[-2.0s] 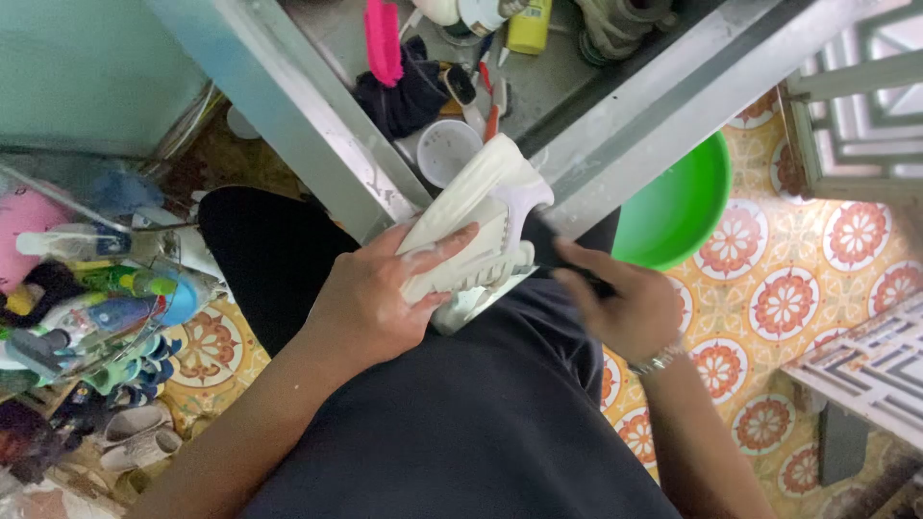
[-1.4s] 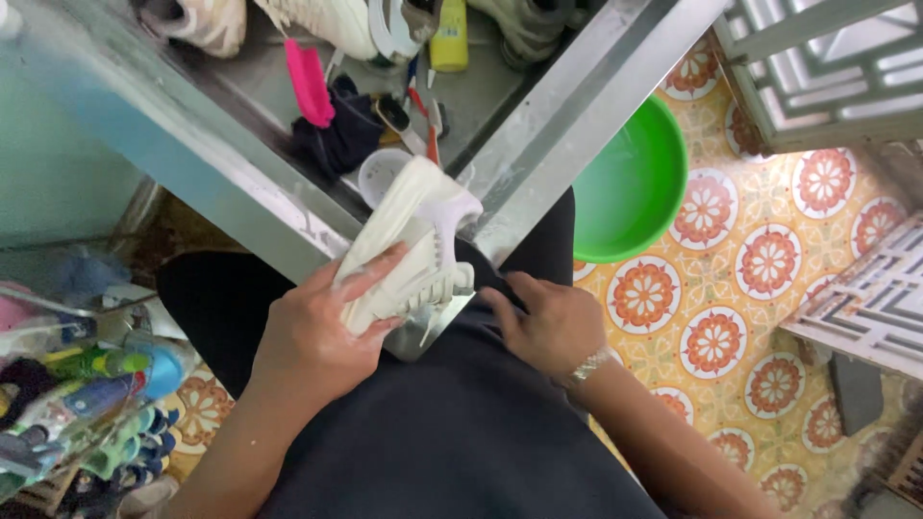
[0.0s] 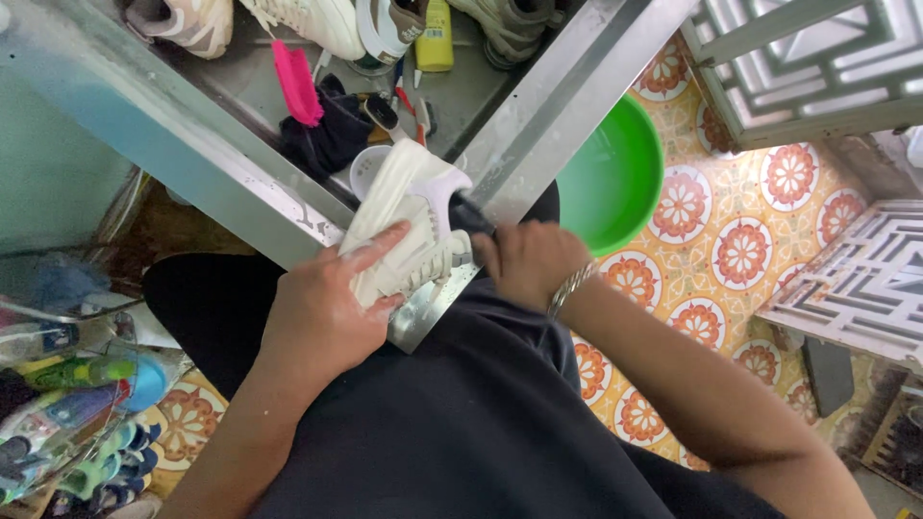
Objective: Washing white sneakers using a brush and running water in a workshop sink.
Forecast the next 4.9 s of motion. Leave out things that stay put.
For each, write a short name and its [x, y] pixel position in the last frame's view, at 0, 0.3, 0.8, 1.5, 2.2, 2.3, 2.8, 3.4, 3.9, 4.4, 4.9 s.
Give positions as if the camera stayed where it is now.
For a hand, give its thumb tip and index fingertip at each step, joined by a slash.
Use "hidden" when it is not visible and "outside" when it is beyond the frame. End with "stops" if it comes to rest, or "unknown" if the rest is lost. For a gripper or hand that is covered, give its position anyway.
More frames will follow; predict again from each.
black scrubbing brush: [473, 219] [469, 212] [478, 255] [476, 246] [478, 247] [486, 221] [472, 209] [492, 214] [476, 212] [477, 254] [493, 221]
right hand: [476, 242]/[512, 257] [482, 231]/[513, 248] [482, 274]/[509, 291] [476, 271]/[510, 291] [477, 265]/[514, 283] [507, 238]/[551, 260] [475, 229]/[512, 252] [506, 232]/[546, 254] [484, 234]/[517, 257] [476, 273]/[512, 294] [503, 239]/[542, 264]

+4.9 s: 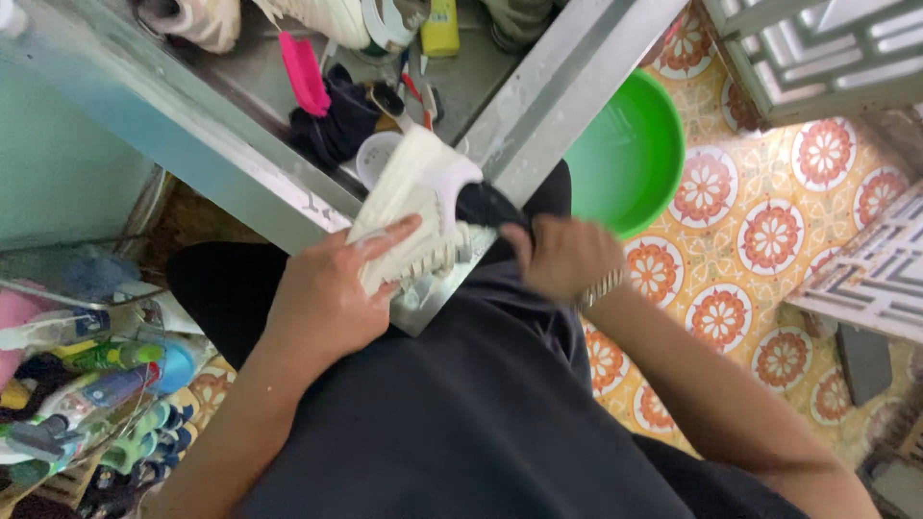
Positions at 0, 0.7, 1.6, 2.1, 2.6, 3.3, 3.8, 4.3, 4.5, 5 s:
white sneaker with lavender heel: [415, 213] [370, 212] [410, 220] [367, 191] [390, 253] [410, 252] [411, 258] [402, 254] [410, 257] [394, 263]
black scrubbing brush: [493, 209] [494, 194] outside [571, 110] [444, 148] [390, 275] [362, 286] [356, 276] [386, 272] [359, 282]
left hand: [396, 290]/[419, 216] [366, 255]/[333, 183] [271, 196]/[343, 199] [300, 234]/[349, 219] [353, 291]/[320, 240] [390, 312]/[368, 247] [386, 316]/[369, 244] [376, 312]/[361, 237] [380, 311]/[365, 241] [383, 317]/[369, 242]
right hand: [503, 227]/[543, 253] [469, 256]/[480, 265] [500, 167]/[564, 115] [451, 227]/[502, 211] [410, 268]/[440, 254] [462, 286]/[413, 256] [414, 301]/[376, 275] [413, 290]/[376, 266] [449, 289]/[414, 259] [415, 294]/[377, 264]

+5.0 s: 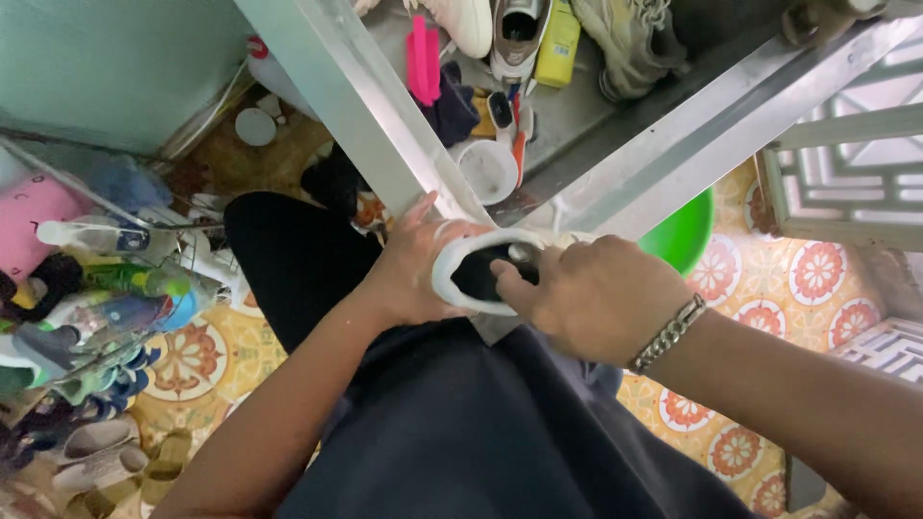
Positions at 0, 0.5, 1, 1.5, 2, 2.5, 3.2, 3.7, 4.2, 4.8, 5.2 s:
white sneaker with lavender heel: [508, 262] [520, 260] [507, 259] [518, 262] [529, 259] [522, 256] [518, 260] [514, 268] [515, 257] [451, 202] [446, 218]
black scrubbing brush: [487, 274] [521, 268] [504, 269] [532, 276] [518, 271] [507, 273] [512, 279] [532, 283] [513, 270] [684, 109] [634, 120]
left hand: [478, 312]/[490, 235] [480, 305]/[489, 233] [487, 304]/[498, 232] [486, 306]/[498, 231] [487, 306]/[497, 231] [490, 304]/[493, 230] [487, 311]/[498, 242] [490, 309]/[494, 237] [488, 302]/[494, 232] [441, 264]/[388, 216] [448, 288]/[352, 234]
right hand: [546, 302]/[510, 262] [579, 308]/[536, 257] [565, 300]/[524, 259] [580, 295]/[548, 266] [573, 303]/[535, 257] [562, 300]/[533, 263] [575, 306]/[542, 276] [569, 306]/[555, 282] [565, 297]/[539, 262] [720, 180]/[714, 114] [510, 168]/[510, 159]

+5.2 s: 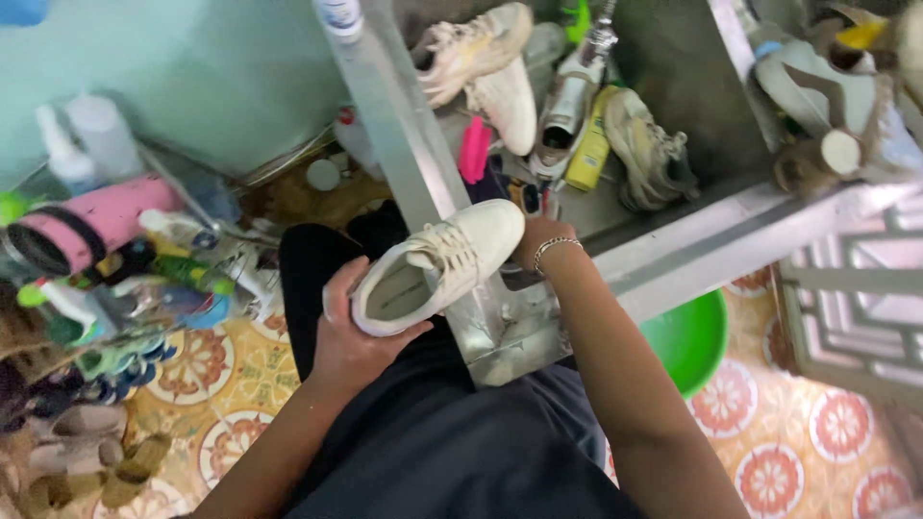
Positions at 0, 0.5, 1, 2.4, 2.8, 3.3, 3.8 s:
white sneaker with lavender heel: [438, 267] [459, 262] [469, 271] [505, 255] [498, 252] [500, 258] [494, 262]
black scrubbing brush: [608, 225] [574, 226] [582, 269] [527, 262] [502, 269] [512, 271] [549, 239]
left hand: [428, 326]/[361, 261] [421, 291]/[404, 282] [424, 277]/[409, 286] [446, 233]/[492, 228] [433, 229]/[485, 230] stops
right hand: [513, 245]/[515, 238] [595, 271]/[597, 247] [585, 316]/[587, 283] [542, 303]/[546, 282] [535, 307]/[538, 284] [542, 306]/[540, 295] [564, 278]/[566, 260]

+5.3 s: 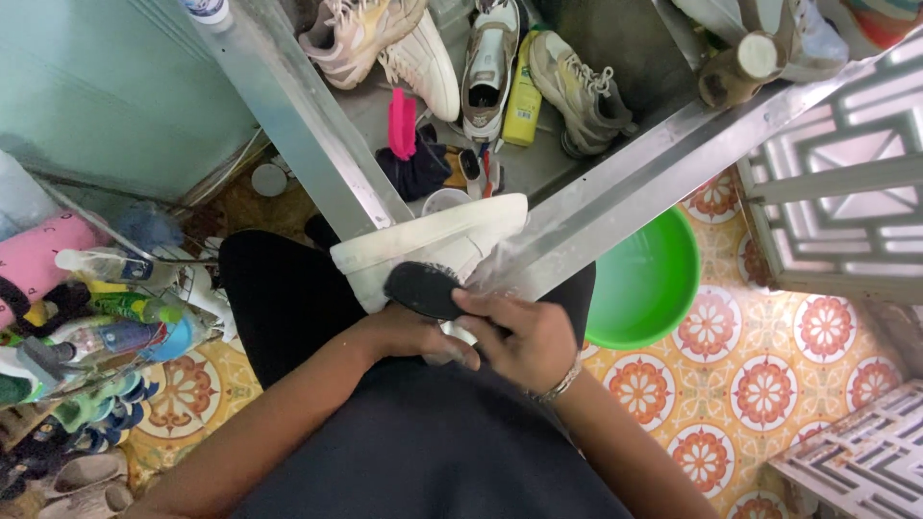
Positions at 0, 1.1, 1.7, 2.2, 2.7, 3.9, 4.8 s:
white sneaker with lavender heel: [430, 248] [418, 255] [452, 97] [465, 120] [396, 92] [377, 77] [492, 176]
black scrubbing brush: [430, 291] [428, 258] hidden hidden [480, 105] [480, 105] hidden
small orange-handled brush: [485, 199] [485, 199] [485, 199] hidden hidden hidden [509, 237]
left hand: [475, 371]/[482, 316] [463, 352]/[463, 305] [356, 98]/[411, 81] [385, 118]/[387, 109] [349, 97]/[404, 85] [321, 81]/[394, 62] [488, 155]/[495, 169]
right hand: [471, 318]/[467, 295] [461, 294]/[462, 272] [504, 135]/[484, 129] [508, 124]/[455, 113] [467, 199]/[459, 172] [444, 241]/[444, 217] [502, 251]/[503, 236]

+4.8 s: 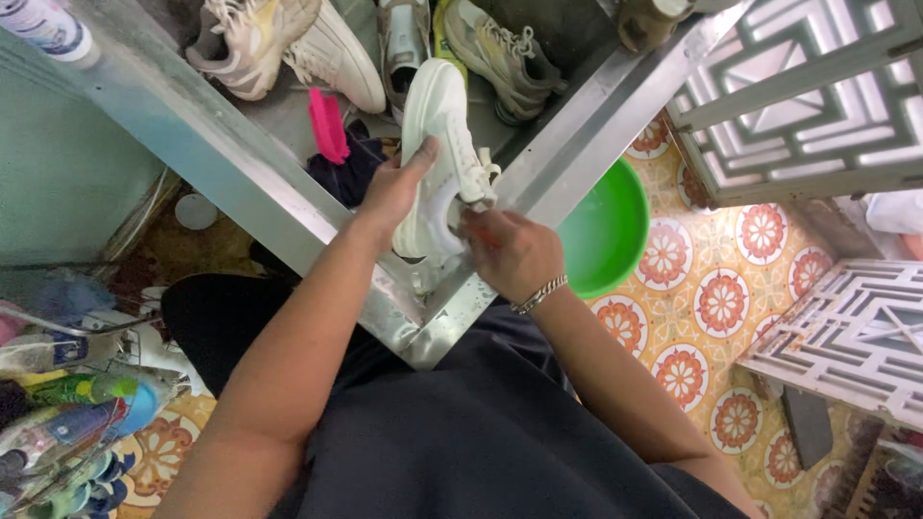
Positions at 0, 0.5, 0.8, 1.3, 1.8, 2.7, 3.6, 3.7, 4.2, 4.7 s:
white sneaker with lavender heel: [440, 161] [442, 164] [449, 161] [452, 159] [452, 157] [448, 162] [453, 165] [454, 169] [457, 164] [466, 173]
small orange-handled brush: [476, 223] [486, 230] [488, 249] [482, 249] [467, 247] [480, 239] [483, 260] [491, 245] [476, 254] [487, 267]
left hand: [431, 142]/[440, 153] [433, 151]/[438, 158] [441, 158]/[444, 154] [449, 167]/[452, 160] [456, 172]/[450, 158] [448, 161]/[455, 161] [449, 161]/[451, 159] [451, 163]/[458, 163] [451, 165]/[455, 161] [457, 177]/[456, 168]
right hand: [470, 237]/[468, 222] [494, 227]/[492, 230] [487, 262]/[484, 249] [484, 243]/[490, 238] [475, 248]/[471, 259] [474, 239]/[479, 229] [481, 276]/[480, 261] [493, 249]/[494, 234] [468, 257]/[474, 249] [484, 285]/[484, 269]

